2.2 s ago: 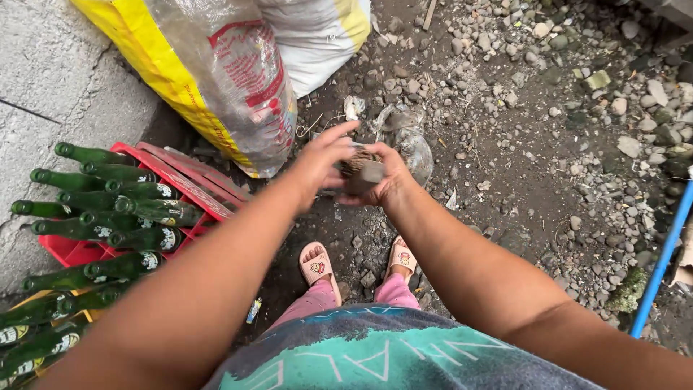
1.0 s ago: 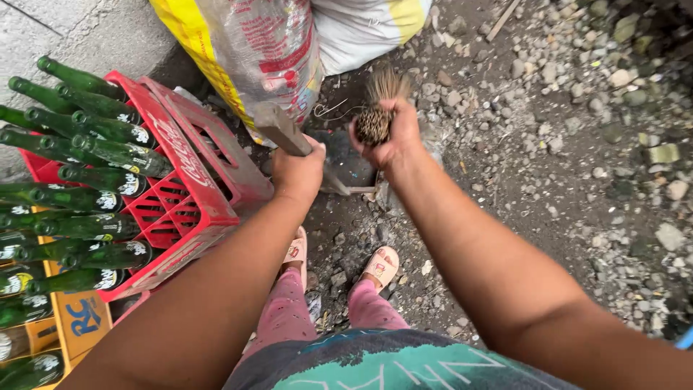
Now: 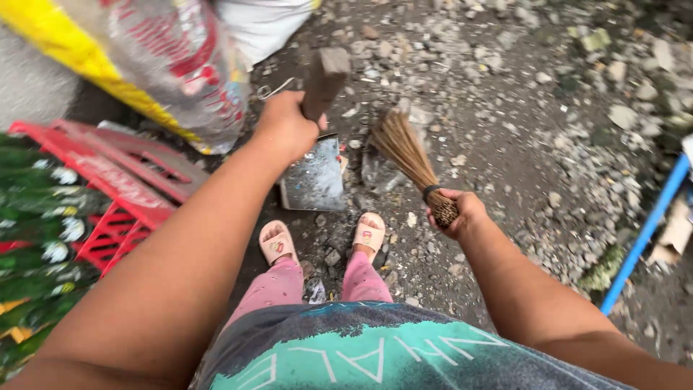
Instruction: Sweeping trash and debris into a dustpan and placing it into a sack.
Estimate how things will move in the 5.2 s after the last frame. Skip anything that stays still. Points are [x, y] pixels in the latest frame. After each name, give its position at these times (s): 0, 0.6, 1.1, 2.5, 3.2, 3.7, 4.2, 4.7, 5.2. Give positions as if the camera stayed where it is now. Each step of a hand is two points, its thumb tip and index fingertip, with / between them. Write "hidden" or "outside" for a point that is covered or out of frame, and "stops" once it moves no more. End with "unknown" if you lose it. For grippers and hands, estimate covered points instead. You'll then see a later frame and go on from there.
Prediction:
brown stick broom: [414, 163] [428, 183] [459, 197] [468, 162] [411, 176] [408, 179] [451, 100] [277, 72] [181, 146]
metal dustpan with long wooden handle: [314, 173] [404, 135] [431, 146] [379, 112] [384, 120] [377, 130] [311, 165] [267, 229] [249, 257]
dirty crumpled plastic bag: [384, 168] [384, 168] [384, 168] [384, 168] [375, 148] [365, 136] [324, 133] [318, 156] [329, 203]
left hand: [315, 120]/[321, 121] [465, 69]/[467, 58] [513, 100]/[520, 87] [438, 54]/[427, 46] [430, 72]/[420, 65] [402, 88]/[389, 93] [284, 117]/[279, 135] [249, 200]/[250, 209] [248, 244]/[246, 235]
right hand: [443, 190]/[436, 193] [474, 222]/[467, 227] [535, 255]/[527, 241] [509, 210]/[510, 186] [436, 228]/[443, 199] [441, 224]/[443, 197] [527, 144]/[507, 113] [241, 56]/[238, 79] [28, 149]/[69, 163]

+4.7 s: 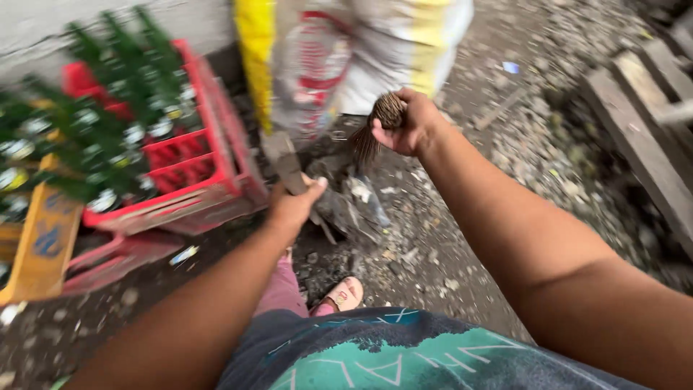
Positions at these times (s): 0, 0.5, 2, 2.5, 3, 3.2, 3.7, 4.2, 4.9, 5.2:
brown stick broom: [377, 125] [222, 111] [210, 57] stops
metal dustpan with long wooden handle: [319, 214] [291, 226] [495, 180] [516, 76] outside outside outside outside outside outside
dirty crumpled plastic bag: [352, 204] [334, 244] [462, 144] [479, 84] [540, 35] [546, 16] outside outside outside outside
white sack with yellow stripe: [401, 49] [401, 49] [401, 49] outside [395, 6] outside [375, 3] [401, 23] [383, 29] [383, 26]
left hand: [324, 185]/[317, 192] [301, 214]/[299, 209] outside outside [405, 27]/[394, 27] [424, 35]/[429, 33] [409, 33]/[405, 24] [419, 14]/[432, 7] outside outside
right hand: [393, 94]/[380, 105] [214, 55]/[219, 80] [518, 98]/[519, 104] outside outside outside outside outside outside outside

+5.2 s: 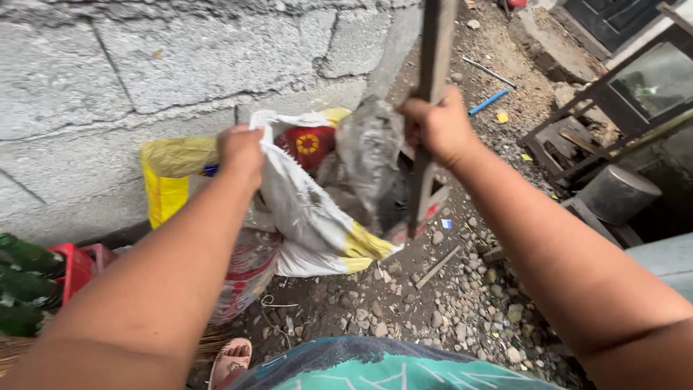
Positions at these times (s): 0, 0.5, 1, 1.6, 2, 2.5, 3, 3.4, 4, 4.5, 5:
metal dustpan with long wooden handle: [412, 206] [419, 203] [455, 237] [399, 232] [434, 246] [471, 231] [458, 191] [393, 202] [365, 208] [348, 179] [317, 143]
dirty crumpled plastic bag: [366, 157] [356, 158] [367, 161] [345, 179] [364, 175] [364, 174] [357, 168] [321, 157] [313, 166] [304, 167] [289, 159]
white sack with yellow stripe: [314, 206] [312, 209] [318, 212] [305, 217] [311, 214] [331, 214] [337, 224] [325, 228] [315, 210] [311, 197] [302, 190]
left hand: [258, 128]/[252, 124] [269, 136]/[278, 137] [275, 162]/[272, 162] [239, 137]/[243, 134] [254, 167]/[254, 165] [264, 152]/[258, 141] [299, 158]/[271, 132] [286, 160]/[261, 128] [262, 131]/[258, 100] [280, 136]/[286, 129] [280, 97]/[275, 93]
right hand: [395, 106]/[404, 116] [400, 114]/[407, 121] [450, 118]/[465, 127] [379, 135]/[384, 140] [422, 116]/[436, 125] [491, 77]/[516, 69] [490, 58]/[505, 71] [398, 76]/[416, 84] [375, 133]/[388, 137] [382, 119]/[396, 130] [365, 58]/[381, 74]

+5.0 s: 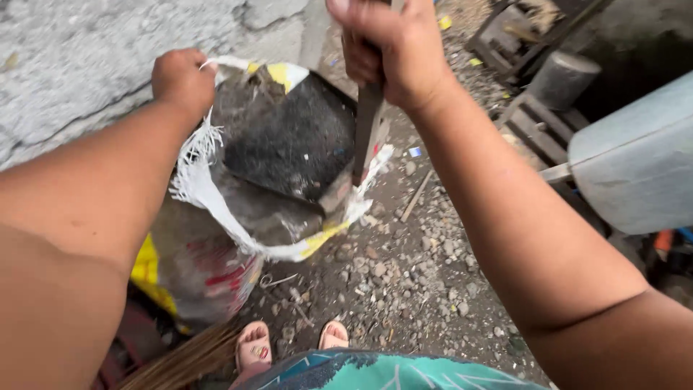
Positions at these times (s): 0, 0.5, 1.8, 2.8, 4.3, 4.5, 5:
metal dustpan with long wooden handle: [303, 141] [286, 154] [503, 182] [484, 136] [500, 262] [470, 298] [330, 363]
dirty crumpled plastic bag: [249, 141] [267, 126] stops
white sack with yellow stripe: [276, 173] [280, 184] [297, 160] [309, 166] [316, 173] [318, 181] [318, 181]
left hand: [215, 70]/[207, 65] [211, 128]/[216, 101] [364, 160]/[344, 158] [327, 96]/[329, 100] [380, 210]/[379, 178] [367, 257]/[367, 223] [218, 339]/[206, 335]
right hand: [339, 14]/[363, 32] [306, 47]/[320, 48] [600, 76]/[597, 94] [543, 51]/[543, 71] [530, 154]/[533, 175] [473, 188]/[476, 201] [330, 277]/[337, 288]

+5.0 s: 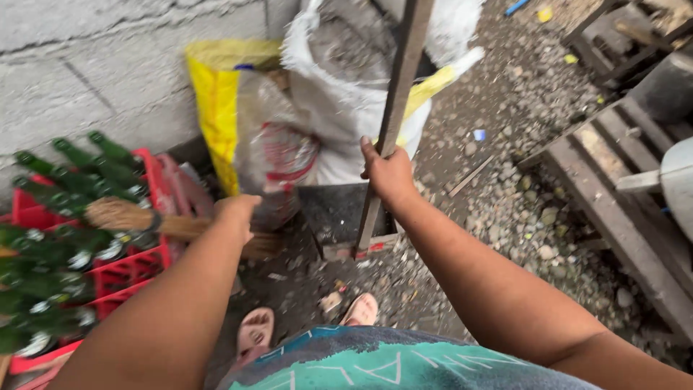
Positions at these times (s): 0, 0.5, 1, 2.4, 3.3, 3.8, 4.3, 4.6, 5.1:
brown stick broom: [179, 225] [182, 226] [404, 263] outside outside outside outside outside outside
metal dustpan with long wooden handle: [346, 217] [291, 249] [360, 341] outside outside outside outside outside outside
left hand: [263, 199]/[254, 199] [168, 196]/[138, 211] [406, 284]/[396, 241] outside outside outside outside outside outside
right hand: [363, 139]/[367, 157] [333, 175]/[334, 194] [431, 296]/[420, 307] outside outside outside outside outside outside

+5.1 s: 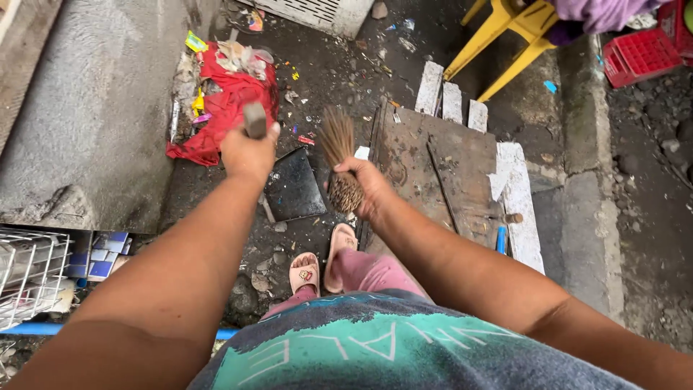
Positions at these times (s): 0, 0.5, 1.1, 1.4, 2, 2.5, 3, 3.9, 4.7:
brown stick broom: [341, 160] [326, 158] [327, 175] [327, 179] [332, 170] [331, 159] [345, 171] [346, 186] [342, 176]
left hand: [276, 126]/[260, 131] [278, 128]/[267, 129] [286, 136]/[278, 132] [285, 135]/[277, 134] [285, 131]/[274, 128] [279, 133]/[272, 134] stops
right hand: [339, 166]/[334, 169] [323, 163]/[322, 166] [320, 186]/[316, 189] [318, 189]/[316, 190] [321, 178]/[319, 178] [321, 169]/[320, 171] [337, 179]/[335, 179] [336, 195]/[333, 195] [334, 185]/[331, 187]

